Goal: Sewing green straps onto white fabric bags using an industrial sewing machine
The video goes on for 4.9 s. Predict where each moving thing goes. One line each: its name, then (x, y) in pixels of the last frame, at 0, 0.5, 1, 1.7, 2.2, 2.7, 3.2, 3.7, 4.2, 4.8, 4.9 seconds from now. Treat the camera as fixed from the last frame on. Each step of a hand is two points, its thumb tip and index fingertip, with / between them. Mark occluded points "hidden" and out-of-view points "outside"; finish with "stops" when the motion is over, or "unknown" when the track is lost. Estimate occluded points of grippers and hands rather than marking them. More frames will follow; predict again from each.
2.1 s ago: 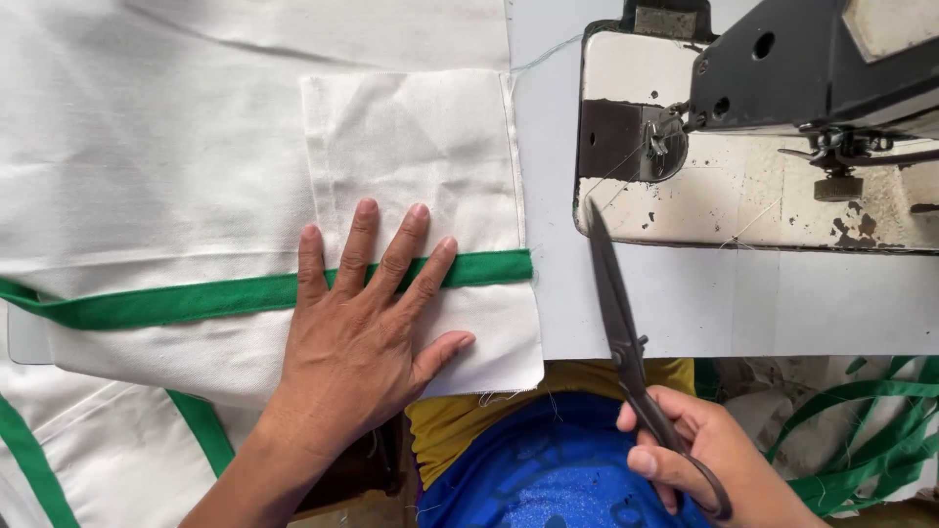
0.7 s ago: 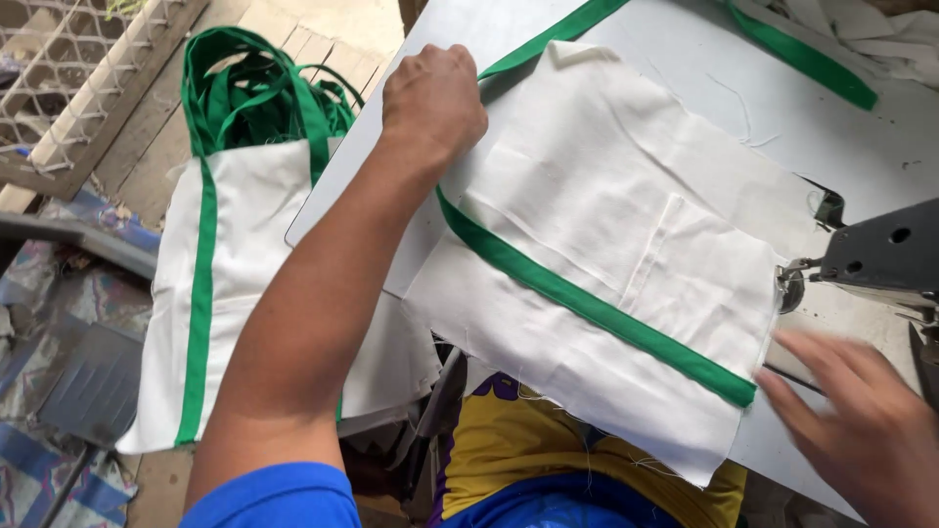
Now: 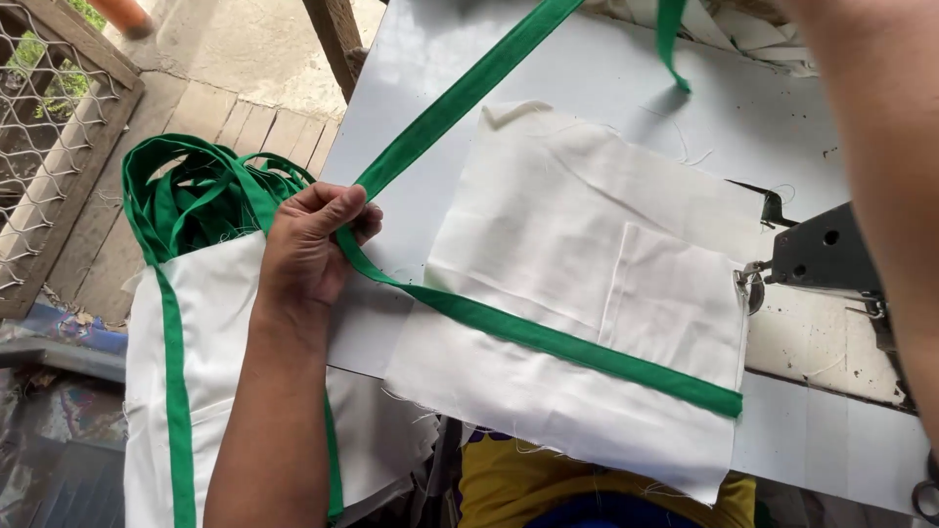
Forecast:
white fabric bag panel: (580, 293) (580, 293) (580, 293) (511, 288) (503, 268) (543, 300) (575, 278) (583, 285) (583, 289) stops
long green fabric strap: (374, 179) (503, 136) (323, 98) (584, 162) (620, 209) (665, 248) (698, 241) (700, 269) (667, 296) (685, 319) (679, 317)
left hand: (360, 190)/(354, 199) (540, 159)/(484, 14) (247, 78)/(268, 76) (501, 331)/(545, 292) (592, 219)/(578, 189) (621, 282)/(629, 249) (656, 254)/(657, 225) (667, 220)/(637, 223) unknown

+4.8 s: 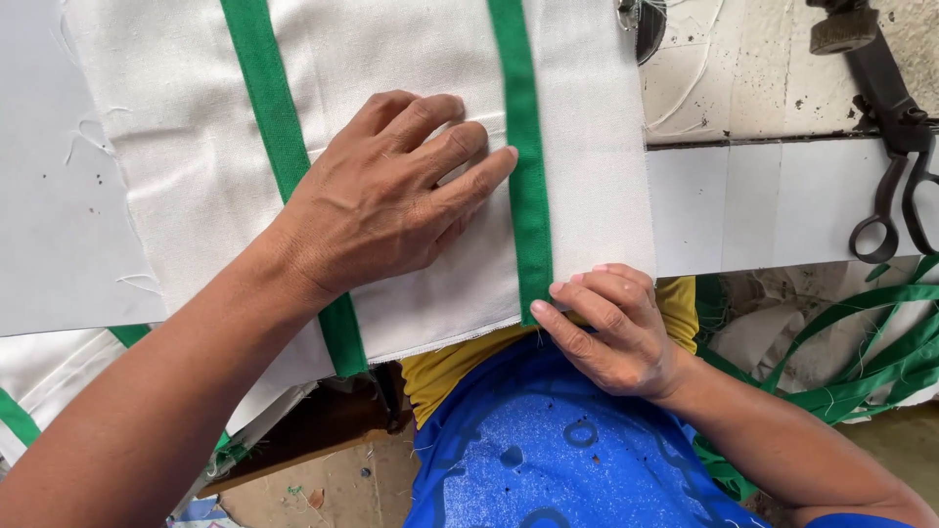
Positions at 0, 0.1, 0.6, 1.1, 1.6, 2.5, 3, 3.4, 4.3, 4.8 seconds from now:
white fabric bag panel: (374, 117) (380, 115) (385, 104) (434, 126) (522, 187) (550, 176) (569, 174) (559, 178) (554, 172) (563, 166)
long green fabric strap: (522, 117) (513, 116) (507, 65) (542, 51) (601, 118) (619, 152) (630, 227) (612, 221) (617, 172) (622, 170)
left hand: (482, 172)/(505, 154) (480, 181)/(517, 162) (521, 10)/outside outside outside (646, 70)/outside (695, 84)/(679, 109) (702, 91)/(760, 5) outside outside
right hand: (553, 312)/(538, 304) (550, 308)/(538, 302) (555, 314)/(539, 308) (576, 343)/(568, 331) (617, 413)/(601, 398) (624, 416)/(608, 401) (621, 405)/(615, 398) (621, 400)/(615, 391) (619, 395)/(605, 388) (628, 402)/(609, 391)

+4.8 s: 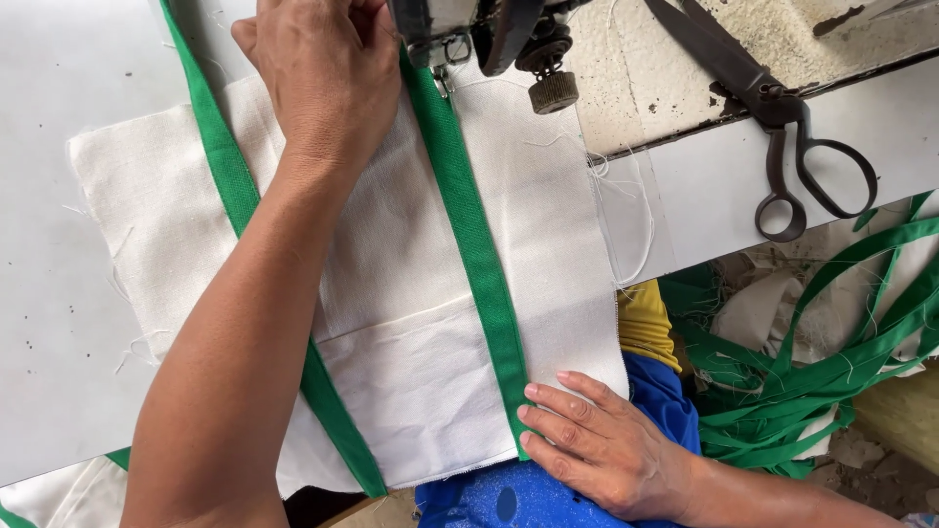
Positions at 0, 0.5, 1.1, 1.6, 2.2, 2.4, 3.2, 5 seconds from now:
white fabric bag panel: (359, 276) (358, 278) (360, 272) (360, 276) (349, 277) (349, 272) (363, 262) (310, 147)
long green fabric strap: (472, 235) (474, 238) (475, 230) (477, 243) (472, 245) (478, 252) (478, 237) (431, 127)
left hand: (381, 5)/(372, 16) (372, 18)/outside (435, 168)/(437, 151) (456, 199)/(438, 155) (471, 235)/(433, 155) (474, 234)/(434, 152) (492, 276)/(445, 168) (418, 112)/(386, 31)
right hand: (542, 449)/(524, 441) (549, 450)/(528, 441) (541, 453)/(527, 444) (548, 461)/(533, 453) (551, 473)/(531, 458) (550, 465)/(536, 455) (555, 456)/(539, 451) (485, 288)/(473, 277)

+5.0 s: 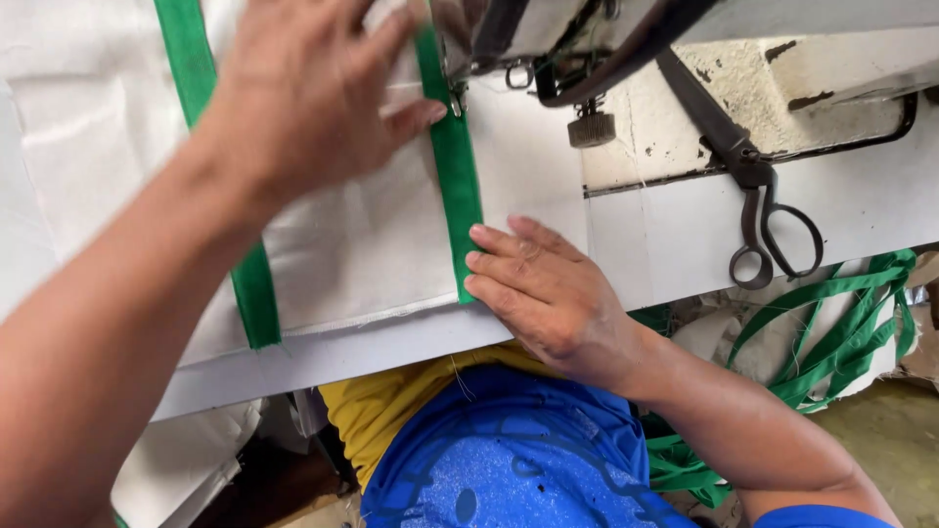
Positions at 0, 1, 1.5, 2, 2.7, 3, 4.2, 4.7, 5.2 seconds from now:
white fabric bag panel: (315, 125) outside outside outside (210, 236) (172, 222) (192, 202) (203, 202) (210, 227)
long green fabric strap: (446, 125) outside outside outside (105, 175) (19, 148) (73, 114) (79, 107) (87, 133)
left hand: (429, 108)/(412, 19) (405, 186)/(445, 164) (375, 95)/(418, 92) (371, 168)/(379, 156) (440, 174)/(453, 115) (426, 172)/(445, 124) (414, 126)/(434, 78) (415, 133)/(433, 75) (423, 150)/(439, 88)
right hand: (481, 295)/(469, 282) (470, 256)/(466, 158) (477, 200)/(478, 130) (481, 187)/(504, 142) (471, 273)/(473, 207) (448, 319)/(450, 248) (733, 137)/(754, 84) unknown

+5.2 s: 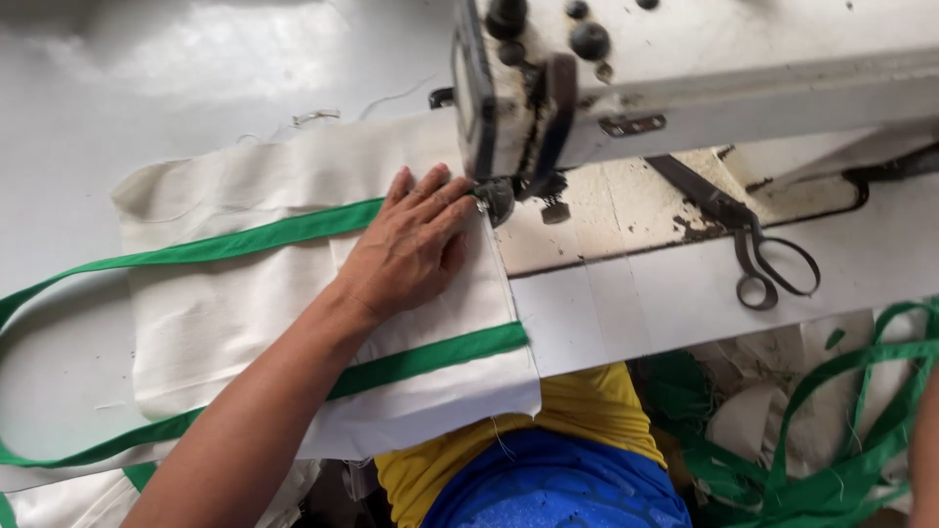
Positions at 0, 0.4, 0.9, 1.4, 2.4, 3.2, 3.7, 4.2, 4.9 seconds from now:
black metal scissors: (735, 217) (735, 217) (735, 217) (772, 208) (788, 209) stops
white fabric bag panel: (323, 293) (417, 328) (558, 325) (556, 317) (569, 292) (547, 282) (527, 222) (527, 233) (527, 210)
long green fabric strap: (264, 236) (347, 360) (490, 366) (502, 365) (527, 362) (504, 321) (495, 275) (493, 281) (486, 238)
left hand: (465, 238)/(476, 197) (480, 244)/(464, 202) (484, 354)/(473, 324) (501, 338)/(495, 314) (527, 369)/(509, 339) (504, 330)/(490, 294) (481, 248)/(469, 216) (481, 250)/(472, 249) (451, 358)/(507, 330)
right hand: outside/(931, 249) (584, 438)/(556, 373) (734, 348)/(745, 324) (784, 244)/(787, 222) (548, 430)/(538, 346) (521, 429)/(516, 338) (512, 330)/(498, 245) (515, 324)/(496, 246) (525, 420)/(515, 343)

